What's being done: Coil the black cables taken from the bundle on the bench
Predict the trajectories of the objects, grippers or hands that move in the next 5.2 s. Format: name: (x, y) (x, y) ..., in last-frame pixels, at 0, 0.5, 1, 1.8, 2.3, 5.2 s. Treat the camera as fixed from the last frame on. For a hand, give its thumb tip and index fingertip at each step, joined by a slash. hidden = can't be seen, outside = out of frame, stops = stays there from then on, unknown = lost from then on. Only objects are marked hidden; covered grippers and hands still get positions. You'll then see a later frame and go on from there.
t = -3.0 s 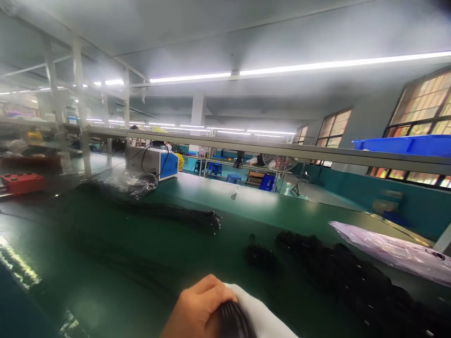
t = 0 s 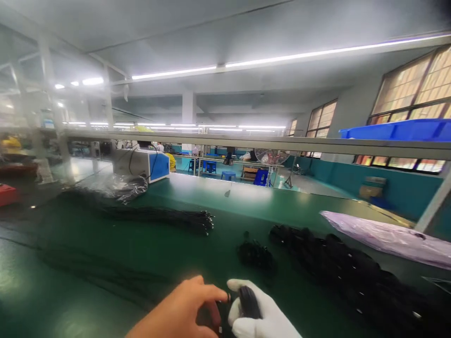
black cable: hidden (232, 324) (253, 318) (235, 312) (228, 311) hidden
left hand: outside/(231, 315) outside (229, 294)/(227, 291) (230, 289)/(228, 291) (226, 312)/(223, 318) outside

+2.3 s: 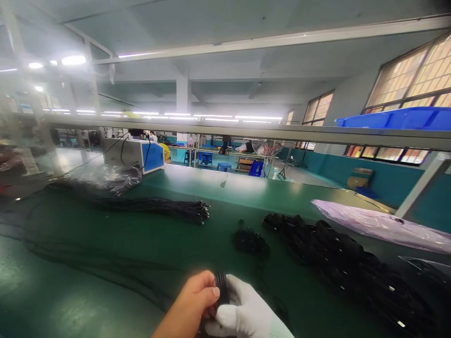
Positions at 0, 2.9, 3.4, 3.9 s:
black cable: hidden hidden (117, 299) (196, 248)
left hand: (219, 294)/(216, 299) (191, 323)/(197, 323) (112, 297)/(117, 293) (150, 213)/(156, 215)

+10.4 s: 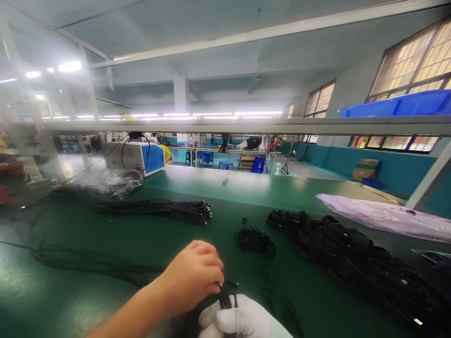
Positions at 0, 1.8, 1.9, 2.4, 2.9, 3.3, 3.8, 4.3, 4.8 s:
black cable: (226, 307) hidden hidden (237, 331) (227, 324) (228, 313) (226, 316) (226, 312) (230, 305)

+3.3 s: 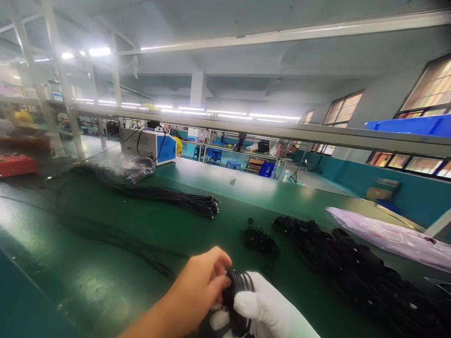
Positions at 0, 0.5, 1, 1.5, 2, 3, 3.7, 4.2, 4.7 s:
black cable: (238, 299) (234, 302) (233, 299) (237, 294) (234, 299) (236, 298) (286, 276) (271, 282) (269, 278)
left hand: (223, 279)/(231, 271) (220, 282)/(222, 280) (222, 290)/(227, 287) (221, 313)/(226, 307) (217, 284)/(223, 280) (217, 272)/(222, 268) (245, 326)/(252, 325) (251, 273)/(240, 281) (230, 308)/(238, 301)
right hand: (237, 303)/(219, 297) (229, 304)/(213, 298) (223, 316)/(214, 316) (231, 279)/(228, 290) (226, 296)/(214, 291) (227, 299)/(217, 290) (278, 266)/(271, 259) (269, 278)/(255, 269) (262, 300)/(251, 276)

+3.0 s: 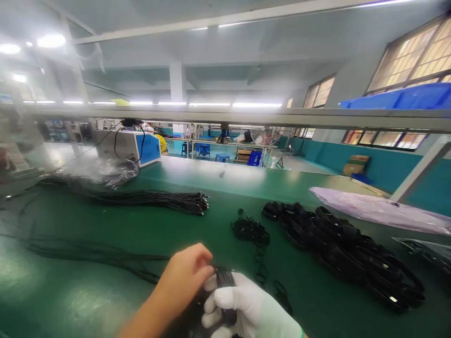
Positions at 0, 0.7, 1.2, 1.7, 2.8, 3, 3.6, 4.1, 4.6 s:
black cable: (226, 293) (274, 261) (259, 270) (257, 267) (256, 284) (254, 280) (239, 283) (234, 281) (230, 283)
left hand: (206, 269)/(211, 265) (239, 316)/(245, 313) (240, 264)/(231, 274) (220, 304)/(228, 295) (235, 274)/(230, 273) (231, 257)/(233, 251) (230, 266)/(238, 256) (235, 283)/(230, 285) (214, 276)/(229, 269)
right hand: (216, 296)/(207, 288) (265, 253)/(259, 247) (256, 268)/(244, 259) (251, 291)/(240, 268) (246, 310)/(235, 273) (254, 307)/(230, 264) (238, 269)/(224, 270) (234, 304)/(222, 276) (232, 313)/(220, 274)

